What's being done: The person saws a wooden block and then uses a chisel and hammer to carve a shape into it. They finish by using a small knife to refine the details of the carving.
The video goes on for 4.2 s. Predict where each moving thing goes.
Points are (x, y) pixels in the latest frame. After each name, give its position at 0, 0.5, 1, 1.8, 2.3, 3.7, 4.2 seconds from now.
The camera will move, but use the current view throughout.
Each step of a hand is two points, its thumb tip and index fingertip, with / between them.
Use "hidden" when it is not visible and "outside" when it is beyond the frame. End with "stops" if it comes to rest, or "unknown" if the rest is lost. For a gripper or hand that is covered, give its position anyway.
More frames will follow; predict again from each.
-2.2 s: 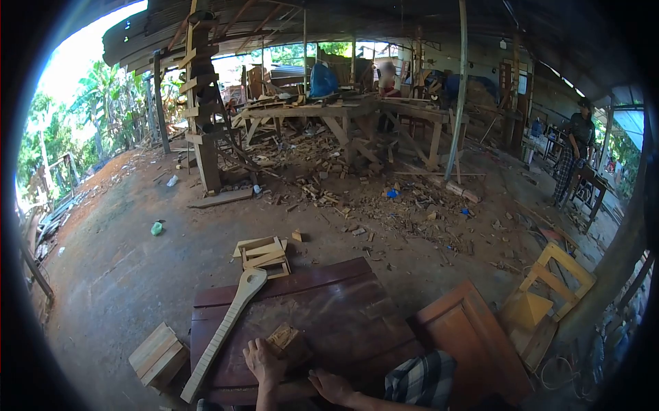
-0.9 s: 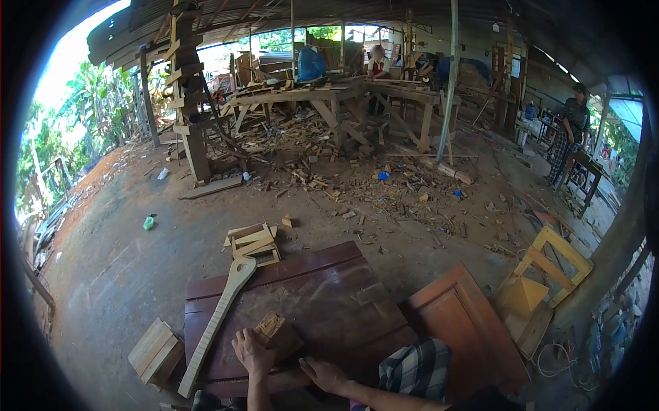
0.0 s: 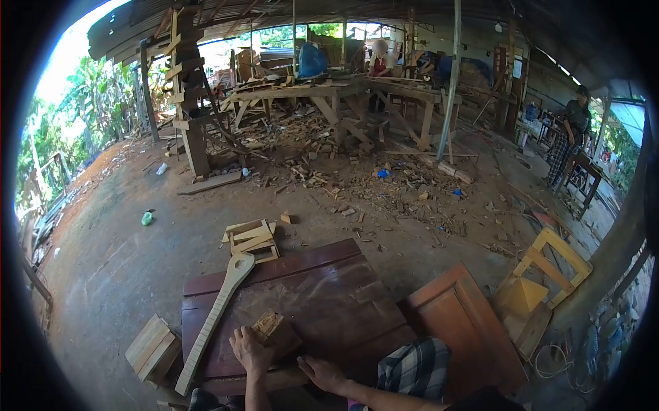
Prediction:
thick brown wooden block: (277, 335) (277, 335) (275, 336) (276, 338) (275, 336) (241, 327) (228, 361)
left hand: (271, 344)/(251, 332) (270, 344)/(251, 332) (268, 345)/(251, 333) (268, 345)/(251, 334) (266, 340)/(248, 327) (245, 331)/(225, 328) (222, 359)/(220, 356)
right hand: (300, 364)/(304, 361) (301, 363)/(304, 361) (300, 369)/(302, 363) (303, 366)/(306, 361) (297, 363)/(297, 356) (359, 359)/(366, 357) (308, 356)/(304, 331)

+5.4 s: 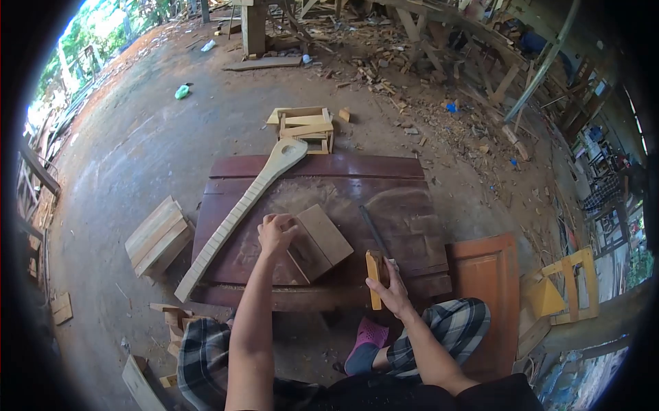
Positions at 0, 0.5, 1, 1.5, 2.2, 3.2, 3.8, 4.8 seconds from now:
thick brown wooden block: (317, 242) (310, 231) stops
small yellow wooden block with carved recess: (376, 278) (331, 264) (302, 237) (286, 208) (296, 215) (324, 256) (280, 200) (353, 276)
left hand: (297, 231)/(286, 221) (307, 295)/(302, 288) (288, 288)/(286, 286) (285, 271)/(283, 269) (286, 262)/(290, 260) (302, 273)/(289, 263) (254, 258)/(248, 252) (354, 316)/(377, 304)
right hand: (369, 281)/(386, 258) (322, 283)/(336, 248) (300, 256)/(308, 227) (281, 227)/(291, 200) (289, 241)/(295, 206) (323, 281)/(328, 244) (279, 223)/(285, 193) (345, 299)/(355, 267)

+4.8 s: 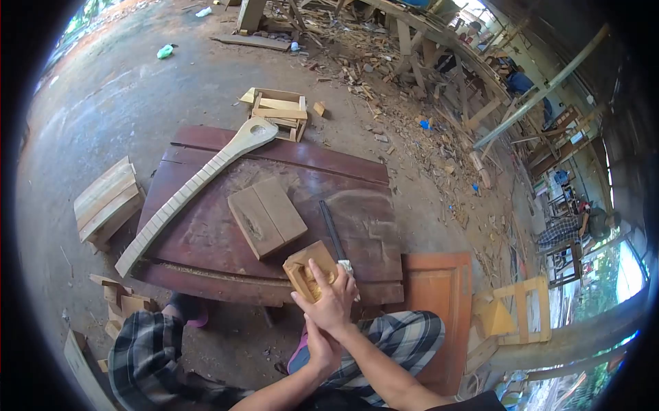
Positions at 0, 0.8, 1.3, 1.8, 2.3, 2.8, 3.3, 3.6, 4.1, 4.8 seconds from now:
small yellow wooden block with carved recess: (312, 270) (228, 89) (319, 275) (264, 222) (234, 121) (307, 275) (252, 181) (272, 155) (347, 206) (348, 213)
left hand: (305, 314)/(330, 304) (223, 129)/(267, 126) (353, 327)/(372, 316) (277, 251)/(304, 254) (244, 174)/(279, 175) (335, 314)/(354, 313) (241, 201)/(271, 192) (250, 206)/(264, 209) (292, 238)/(298, 242) (503, 391)/(497, 389)
right hand: (298, 295)/(312, 261) (206, 118)/(234, 69) (311, 314)/(330, 278) (250, 239)/(267, 205) (214, 149)/(240, 98) (298, 301)/(318, 270) (238, 196)/(255, 167) (256, 169)/(280, 142) (334, 213)/(360, 201) (373, 227)/(379, 216)

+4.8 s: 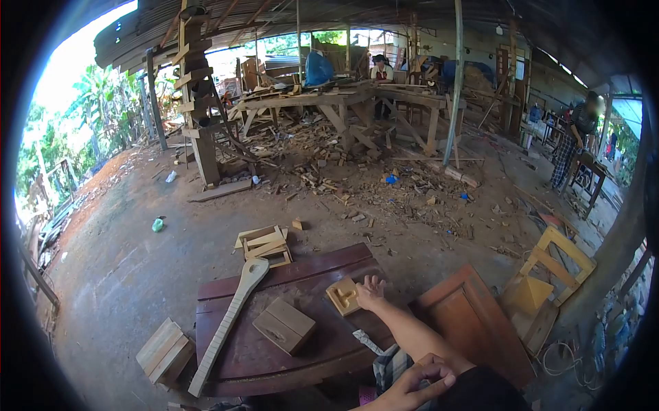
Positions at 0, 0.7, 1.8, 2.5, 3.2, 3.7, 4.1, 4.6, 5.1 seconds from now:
metal file with white wrapped handle: (353, 329) hidden (349, 324) (344, 331) (336, 318) (315, 300) (300, 309) (319, 308) (307, 306)
long pale guitar-neck-shaped wooden piece: (227, 324) (227, 324) (231, 316) (226, 331) (219, 355) stops
left hand: (450, 377)/(453, 377) (464, 376)/(484, 340) (241, 342)/(234, 336) (220, 376)/(205, 370) (203, 381)/(188, 372) (260, 314)/(249, 321) (257, 311)/(251, 322) (273, 310)/(254, 312) (283, 345)/(271, 324)
right hand: (359, 297)/(361, 287) (341, 318)/(341, 314) (364, 341)/(364, 333) (340, 335)/(346, 326) (335, 336)/(342, 341) (320, 319)/(325, 321) (301, 326)/(310, 329) (314, 319)/(315, 319) (312, 330)/(317, 335)

